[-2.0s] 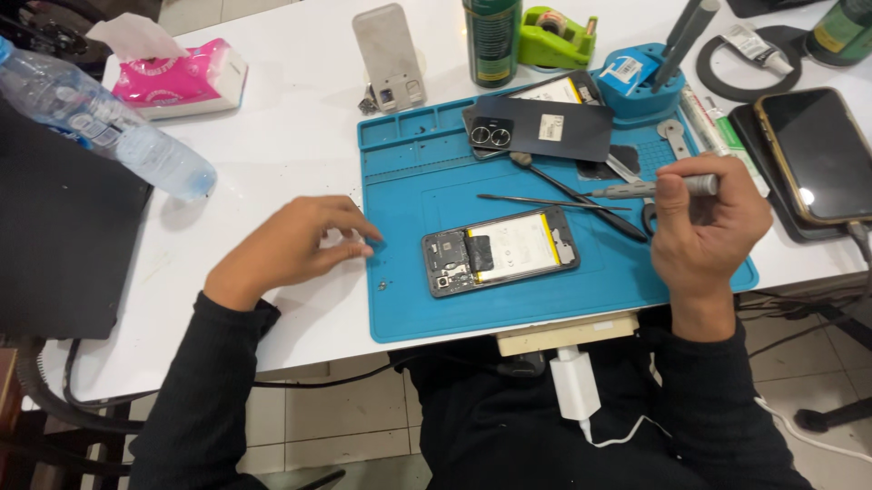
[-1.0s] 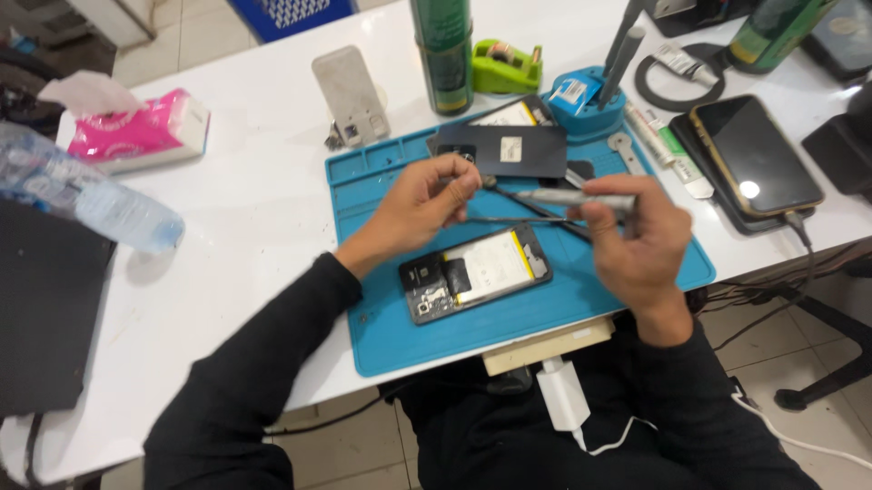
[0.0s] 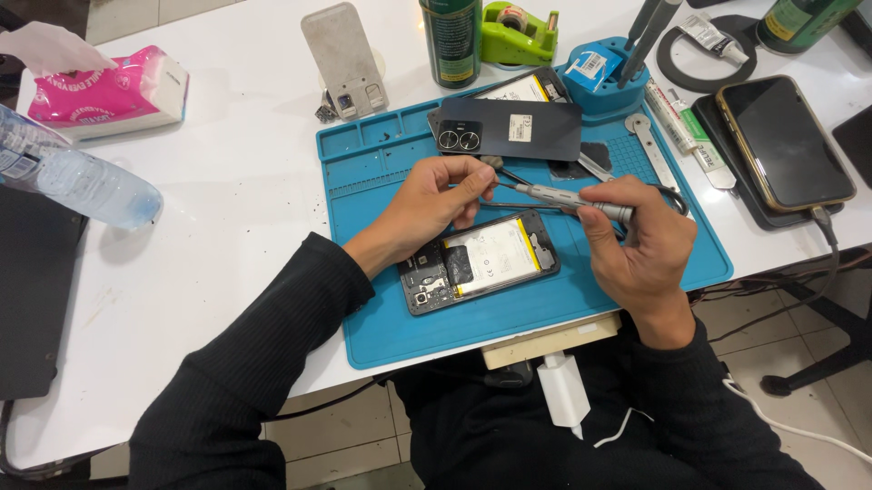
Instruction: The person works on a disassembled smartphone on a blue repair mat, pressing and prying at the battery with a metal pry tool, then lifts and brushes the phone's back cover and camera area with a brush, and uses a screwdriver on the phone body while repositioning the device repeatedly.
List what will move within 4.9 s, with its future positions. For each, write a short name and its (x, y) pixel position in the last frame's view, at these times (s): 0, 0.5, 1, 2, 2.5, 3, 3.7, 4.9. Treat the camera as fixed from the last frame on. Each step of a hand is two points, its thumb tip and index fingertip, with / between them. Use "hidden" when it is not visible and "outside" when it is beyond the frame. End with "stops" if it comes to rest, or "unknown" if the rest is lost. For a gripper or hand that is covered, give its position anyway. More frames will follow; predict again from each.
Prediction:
gray precision screwdriver: (570, 200) (583, 204) (581, 196) (564, 182) (561, 185) (555, 181) (564, 184) (567, 179)
left hand: (490, 173)/(495, 192) (509, 199)/(505, 201) (530, 262)/(532, 217) (380, 138)/(385, 129) (356, 288)/(367, 269) (396, 212)/(389, 209) (445, 181)/(451, 195) (446, 182)/(452, 195)
right hand: (577, 205)/(594, 191) (586, 201)/(617, 178) (579, 188)/(614, 172) (560, 203)/(576, 159) (564, 197)/(576, 156) (549, 201)/(560, 153) (559, 203)/(574, 159) (548, 201)/(569, 158)

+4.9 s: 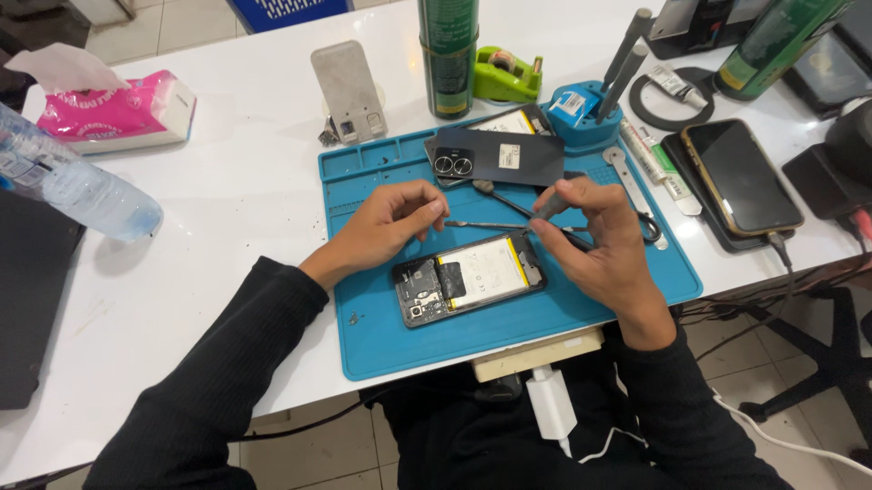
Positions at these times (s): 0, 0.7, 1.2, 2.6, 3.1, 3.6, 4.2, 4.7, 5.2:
gray precision screwdriver: (550, 207) (555, 204) (504, 221) (538, 203) (535, 204) (533, 208) stops
left hand: (439, 208)/(444, 221) (442, 208)/(446, 221) (448, 222)/(452, 229) (458, 277)/(467, 233) (460, 263)/(469, 232) (365, 309)/(365, 295) (357, 326)/(359, 311) (372, 296)/(371, 291) (415, 242)/(411, 240)
right hand: (533, 227)/(553, 188) (551, 218)/(577, 176) (507, 235)/(541, 210) (539, 216)/(550, 173) (536, 216)/(545, 172) (531, 220)/(541, 180) (536, 227)/(538, 192) stops

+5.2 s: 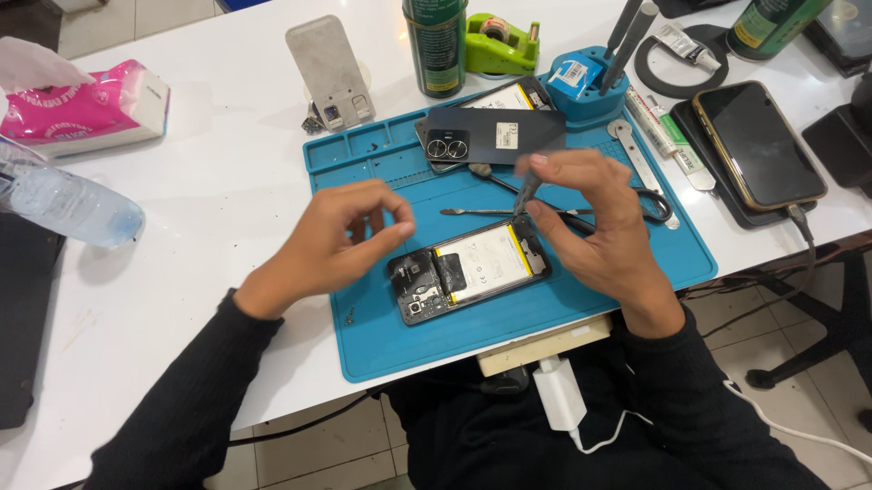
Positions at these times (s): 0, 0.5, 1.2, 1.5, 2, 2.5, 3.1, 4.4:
gray precision screwdriver: (527, 188) (535, 205) (529, 215) (529, 216) (532, 214) (539, 218) (570, 251) (554, 248)
left hand: (409, 230)/(404, 228) (448, 186)/(453, 194) (450, 195)/(457, 202) (452, 196)/(458, 204) (453, 203)/(459, 210) (466, 242)/(468, 243) (530, 326)/(541, 279) (347, 316)/(337, 299)
right hand: (529, 210)/(534, 169) (531, 218)/(578, 189) (530, 227)/(586, 209) (533, 229)/(590, 208) (536, 226)/(591, 210) (538, 232)/(586, 196) (566, 264)/(582, 227) (550, 272)/(567, 231)

